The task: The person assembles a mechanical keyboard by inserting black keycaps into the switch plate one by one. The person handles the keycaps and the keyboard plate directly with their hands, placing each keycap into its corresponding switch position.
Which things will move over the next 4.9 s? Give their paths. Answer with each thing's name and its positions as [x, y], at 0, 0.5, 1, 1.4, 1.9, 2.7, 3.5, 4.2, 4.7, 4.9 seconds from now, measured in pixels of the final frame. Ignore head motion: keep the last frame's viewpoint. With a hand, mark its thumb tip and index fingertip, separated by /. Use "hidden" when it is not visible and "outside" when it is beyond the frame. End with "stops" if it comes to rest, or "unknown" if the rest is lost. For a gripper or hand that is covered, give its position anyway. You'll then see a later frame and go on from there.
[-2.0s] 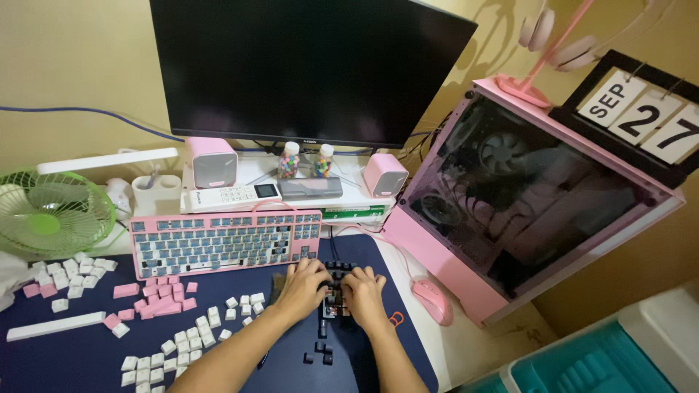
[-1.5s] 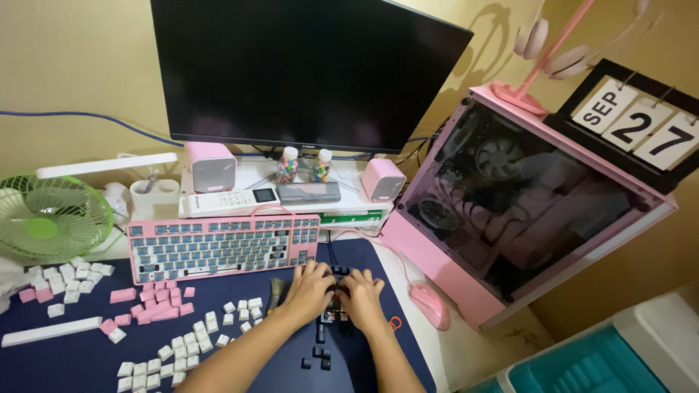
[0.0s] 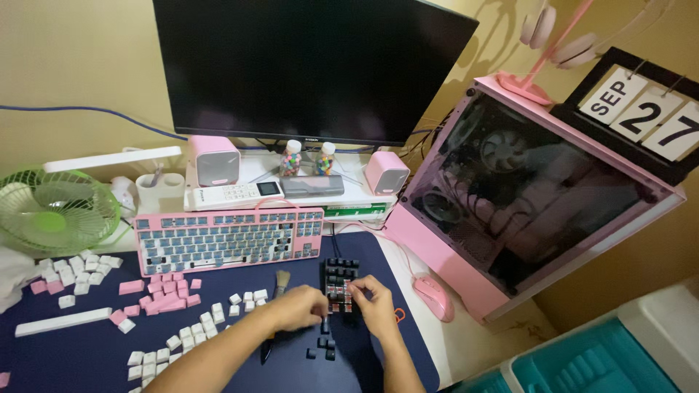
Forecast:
black keycap: hidden hidden [349, 323] [349, 323] [347, 325] [341, 314] [344, 304] [346, 304] hidden hidden
left hand: [317, 321]/[322, 316] [314, 320]/[325, 320] [309, 320]/[317, 320] [305, 323]/[314, 320] [307, 322]/[315, 315] [331, 315]/[333, 306] [338, 311]/[338, 302] stops
right hand: [351, 288]/[351, 288] [355, 305]/[356, 306] [351, 331]/[356, 323] [351, 332]/[356, 323] [349, 334]/[355, 324] [345, 327]/[347, 311] [349, 314]/[348, 301] [351, 313]/[350, 302] stops

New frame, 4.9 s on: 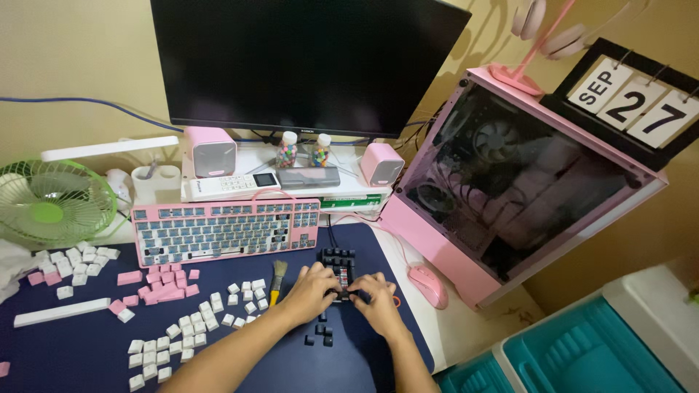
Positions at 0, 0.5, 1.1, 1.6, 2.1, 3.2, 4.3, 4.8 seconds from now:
left hand: [335, 297]/[339, 292] [318, 282]/[320, 278] [327, 300]/[327, 291] [329, 299]/[328, 297] [327, 299]/[327, 297] [328, 302]/[331, 292] [336, 297]/[337, 285] [332, 296]/[332, 287]
right hand: [350, 301]/[349, 292] [345, 300]/[345, 291] [340, 303]/[338, 294] [340, 302]/[338, 295] [339, 301]/[335, 297] [336, 304]/[337, 290] stops

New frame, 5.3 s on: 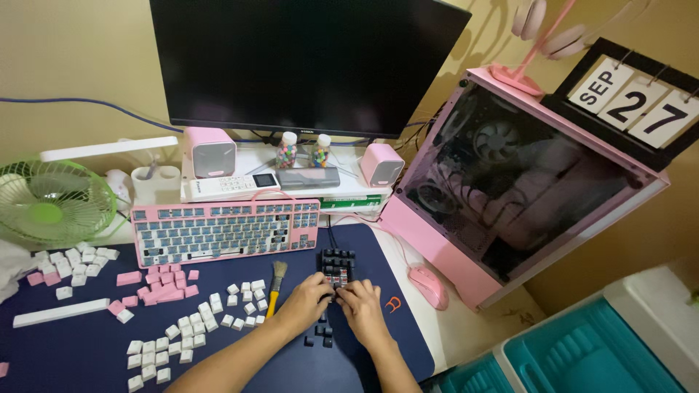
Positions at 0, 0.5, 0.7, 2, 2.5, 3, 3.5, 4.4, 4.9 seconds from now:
black keycap: [322, 318] [322, 318] [322, 318] [322, 318] [322, 318] [322, 318] [318, 329] [325, 306] [324, 301]
black keycap: [328, 332] [328, 332] [328, 332] [328, 332] [328, 332] [328, 332] [330, 333] [333, 312] [335, 305]
left hand: [329, 298]/[331, 294] [327, 299]/[329, 297] [327, 300]/[328, 297] [327, 300]/[329, 292] [325, 284]/[325, 280] [313, 303]/[314, 298] [316, 344]/[319, 328] [328, 311]/[330, 305] [328, 307]/[334, 299]
right hand: [340, 302]/[338, 290] [342, 301]/[337, 294] [348, 306]/[336, 295] [340, 302]/[338, 290] [345, 293]/[345, 291] [345, 305]/[345, 300] [330, 340]/[331, 332] [330, 323]/[335, 310] [337, 317]/[340, 303]

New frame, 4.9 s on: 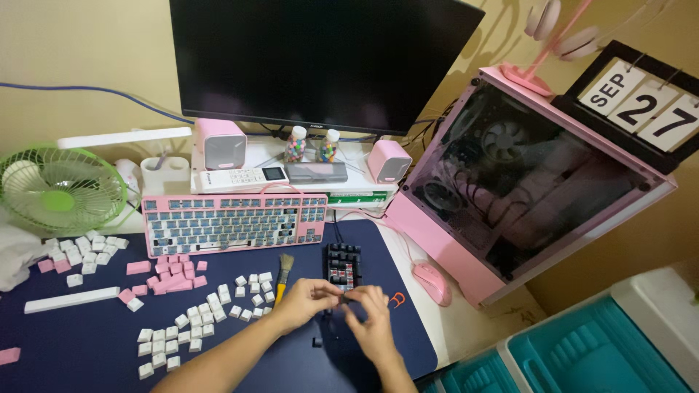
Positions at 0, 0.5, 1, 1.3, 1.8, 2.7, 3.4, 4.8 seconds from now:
black keycap: [335, 336] [335, 336] [335, 336] [335, 336] [335, 336] [336, 336] [349, 328] [352, 275]
left hand: [336, 301]/[342, 293] [340, 297]/[343, 285] [342, 296]/[347, 285] [346, 296]/[350, 289] [344, 296]/[352, 293] [329, 314]/[334, 306] [337, 319]/[339, 311] [341, 285]/[343, 278]
right hand: [345, 311]/[348, 296] [352, 298]/[352, 286] [354, 299]/[353, 285] [355, 299]/[354, 287] [355, 298]/[353, 289] [334, 344]/[335, 334] [345, 335]/[349, 325] [356, 285]/[354, 277]

